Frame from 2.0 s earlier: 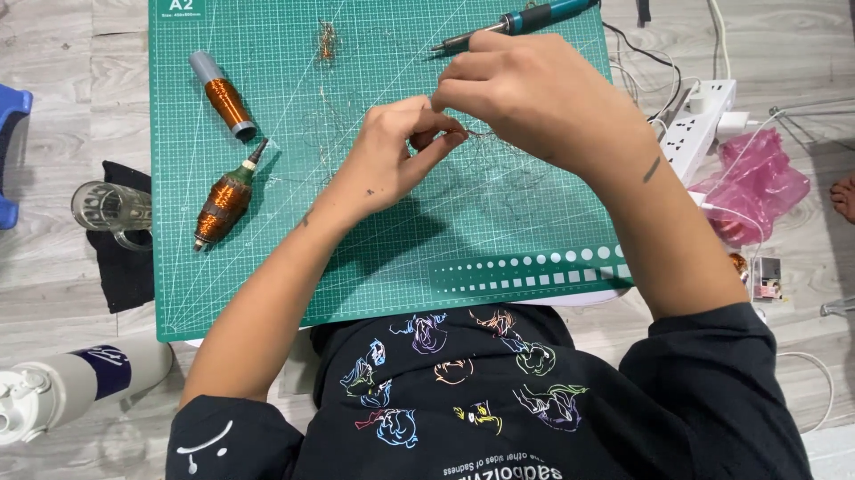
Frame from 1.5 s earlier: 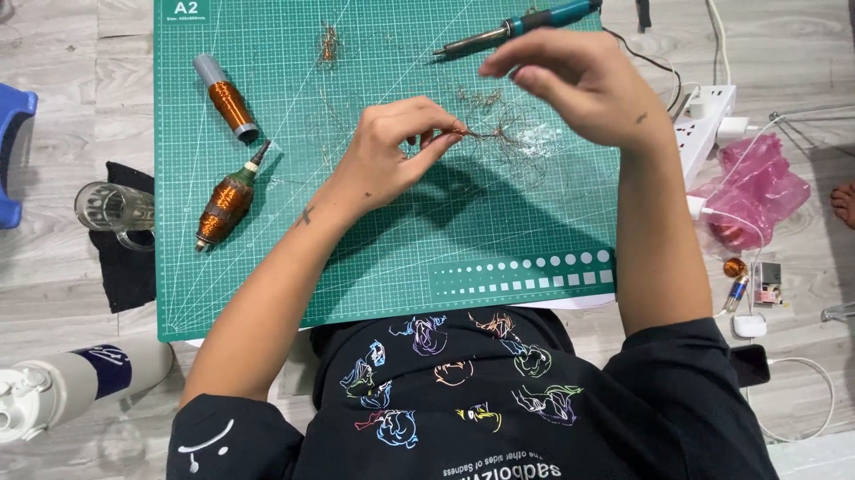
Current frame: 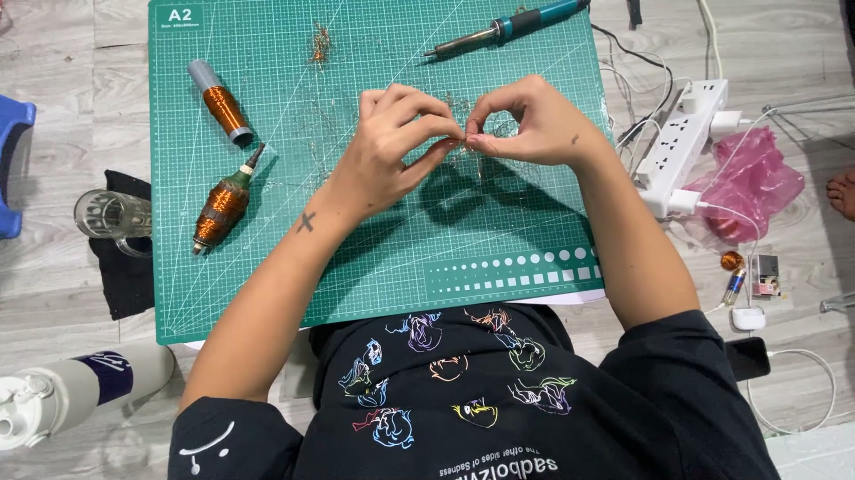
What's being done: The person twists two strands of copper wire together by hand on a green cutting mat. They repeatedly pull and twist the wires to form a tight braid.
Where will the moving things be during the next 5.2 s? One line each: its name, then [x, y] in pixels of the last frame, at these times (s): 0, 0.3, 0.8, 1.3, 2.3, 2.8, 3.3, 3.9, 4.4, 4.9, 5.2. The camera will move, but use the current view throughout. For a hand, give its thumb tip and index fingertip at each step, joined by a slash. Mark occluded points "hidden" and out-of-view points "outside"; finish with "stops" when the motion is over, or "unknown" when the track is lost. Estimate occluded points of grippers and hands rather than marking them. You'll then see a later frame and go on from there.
twisted copper wire strands: [468, 141] [467, 140] [463, 135] [470, 135] [443, 103] [464, 134] [481, 157] [482, 159] [468, 143] [457, 127] [456, 120]
left hand: [460, 146]/[460, 137] [454, 142]/[456, 135] [441, 129]/[446, 128] [428, 126]/[436, 121] [388, 77]/[384, 70] [417, 110]/[423, 109] [444, 139]/[447, 135] [447, 137]/[446, 133] [439, 127]/[440, 124] [438, 125]/[441, 120] [437, 114]/[442, 113]
right hand: [464, 142]/[469, 145] [465, 142]/[470, 144] [470, 136]/[475, 138] [569, 69]/[557, 53] [696, 167]/[686, 166] [725, 313]/[714, 320] [587, 325]/[586, 342] [607, 289]/[594, 275] [454, 185]/[439, 103] [464, 137]/[460, 127] [468, 132]/[465, 127]

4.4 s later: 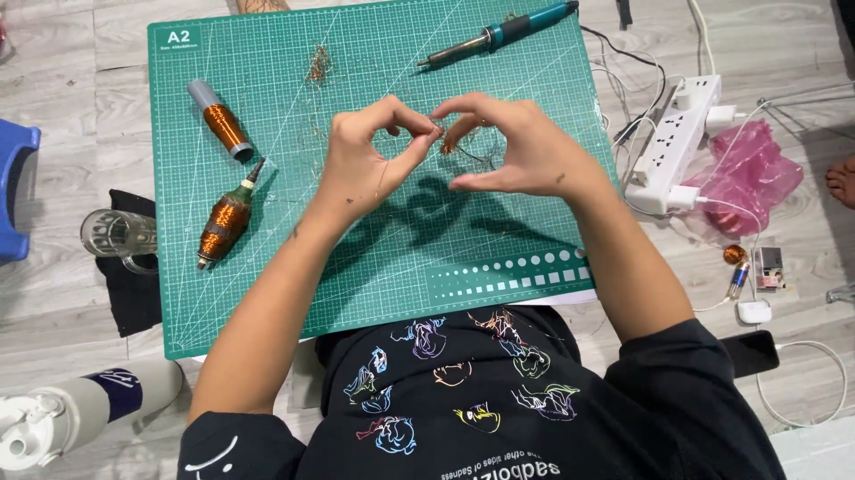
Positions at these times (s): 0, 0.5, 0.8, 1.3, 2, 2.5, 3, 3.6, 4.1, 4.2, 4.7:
twisted copper wire strands: [461, 148] [450, 133] [449, 126] [449, 127] [450, 123] [453, 125] stops
left hand: [433, 133]/[433, 130] [432, 132]/[434, 127] [430, 121]/[435, 119] [430, 121]/[433, 122] [421, 111]/[423, 114] [429, 120]/[424, 126] [431, 123]/[429, 129] [428, 119]/[425, 126] [435, 125]/[430, 130] stops
right hand: [449, 190]/[431, 110] [458, 141]/[453, 133] [461, 137]/[459, 132] [462, 135]/[461, 124] [471, 136]/[465, 87] [468, 116]/[473, 85] [470, 114]/[471, 83] [473, 129]/[469, 126] [470, 139]/[473, 139] stops

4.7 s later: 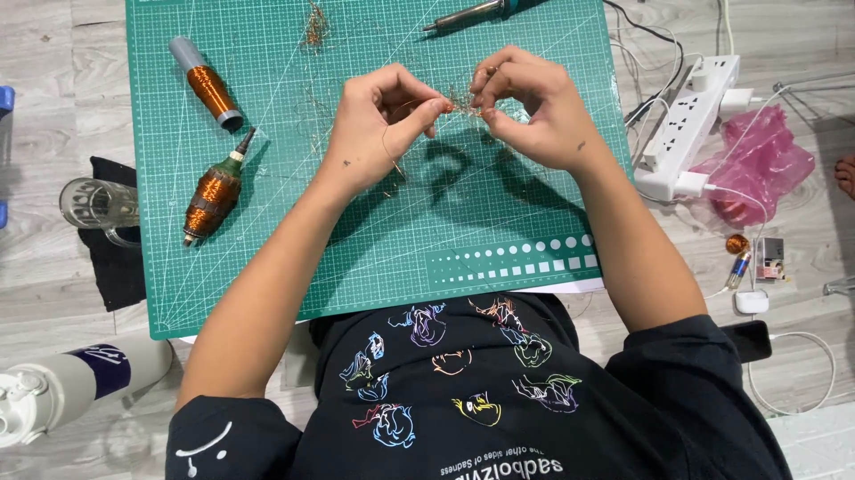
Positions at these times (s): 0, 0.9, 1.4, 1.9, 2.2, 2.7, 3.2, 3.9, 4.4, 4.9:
left hand: [446, 101]/[438, 107] [433, 89]/[426, 92] [431, 85]/[423, 90] [430, 87]/[425, 91] [439, 92]/[429, 99] [432, 86]/[422, 89] [424, 82]/[417, 88] [430, 89]/[421, 96] [430, 89]/[419, 97] [423, 91]/[416, 96]
right hand: [483, 111]/[484, 114] [509, 87]/[506, 99] [481, 110]/[481, 112] [479, 107]/[482, 111] [471, 112]/[477, 115] [488, 100]/[493, 102] [510, 80]/[511, 87] [480, 101]/[485, 109] [495, 111]/[494, 112] [537, 90]/[533, 95]

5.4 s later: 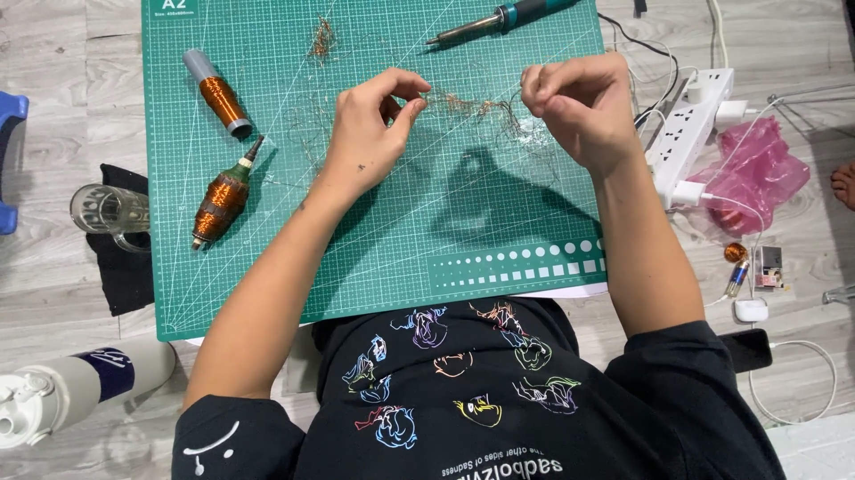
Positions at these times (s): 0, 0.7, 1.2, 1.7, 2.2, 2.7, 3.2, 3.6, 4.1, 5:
twisted copper wire strands: [474, 107] [480, 109] [466, 125] [454, 150] [436, 148] [431, 138] [431, 132] [430, 131] [423, 121] [472, 121]
left hand: [422, 100]/[429, 91] [419, 123]/[432, 113] [404, 130]/[418, 109] [402, 138]/[429, 111] [559, 241]/[582, 171] [520, 193]/[505, 211] [532, 196]/[516, 207] [533, 197]/[518, 206] [518, 162]/[508, 171] [474, 110]/[471, 124]
right hand: [543, 105]/[540, 100] [723, 32]/outside unknown

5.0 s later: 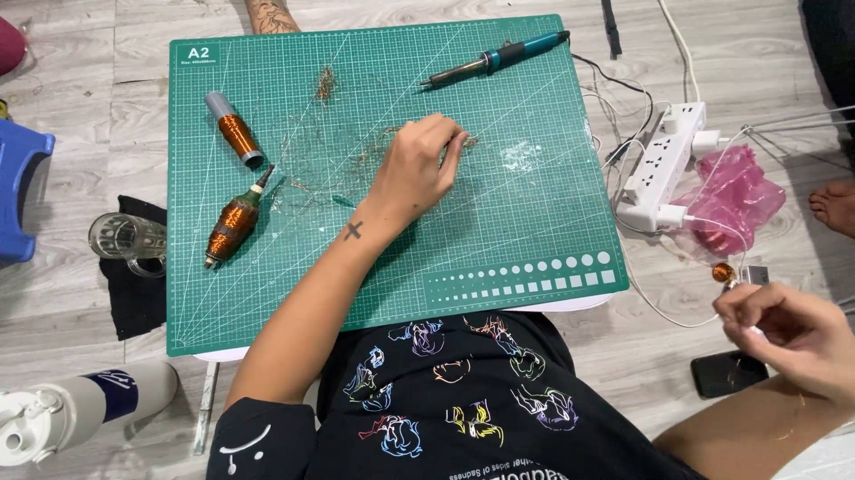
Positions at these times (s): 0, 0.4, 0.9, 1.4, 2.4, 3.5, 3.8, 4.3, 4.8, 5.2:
twisted copper wire strands: [461, 147] [444, 144] [430, 146] [419, 148] [432, 150] [460, 163] [453, 150] [447, 146] [441, 141] [440, 141]
left hand: [462, 137]/[460, 149] [441, 115]/[440, 131] [421, 97]/[426, 111] [399, 87]/[408, 97] [431, 111]/[434, 121] [473, 150]/[478, 162] [451, 149]/[459, 139] [431, 162]/[437, 115] [417, 146]/[427, 124] [418, 146]/[419, 142]
right hand: [732, 330]/[751, 330] [745, 319]/[757, 317] [740, 322]/[723, 302] [732, 313]/[737, 308] [716, 321]/[722, 327] [501, 143]/[490, 141] [508, 89]/[502, 95] [492, 102]/[489, 99] [497, 95]/[494, 92] [497, 92]/[496, 97]

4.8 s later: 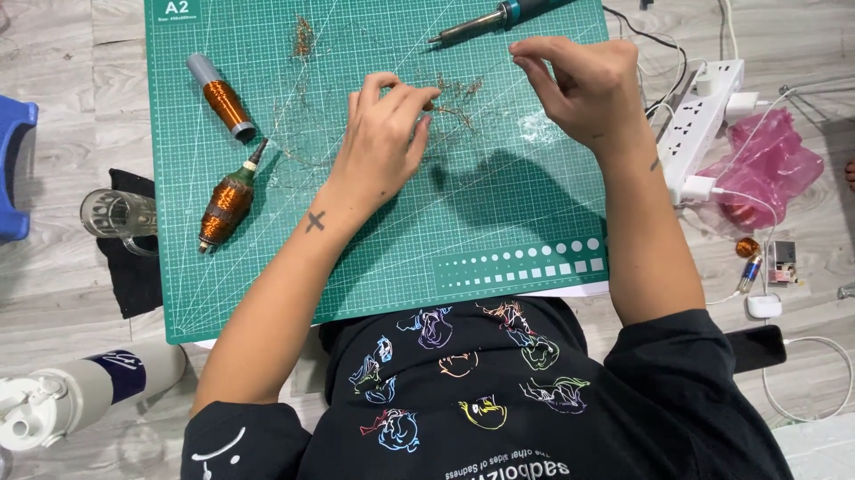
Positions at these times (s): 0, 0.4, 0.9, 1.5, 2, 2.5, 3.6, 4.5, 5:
twisted copper wire strands: [452, 113] [450, 114] [460, 119] [453, 119] [452, 120] [453, 126] [447, 123] [454, 129] [455, 132]
left hand: [424, 119]/[435, 93] [425, 119]/[426, 115] [437, 121]/[435, 118] [437, 123]/[434, 117] [429, 123]/[430, 123] [433, 122]/[433, 125] [439, 123]/[440, 118] [441, 122]/[438, 125] [445, 121]/[438, 126]
right hand: [517, 58]/[515, 54] [518, 54]/[517, 60] [509, 63]/[509, 65] [470, 107]/[471, 104] [471, 96]/[468, 98] [463, 100]/[464, 102] [449, 121]/[459, 114] [463, 105]/[465, 111] [459, 111]/[455, 112]

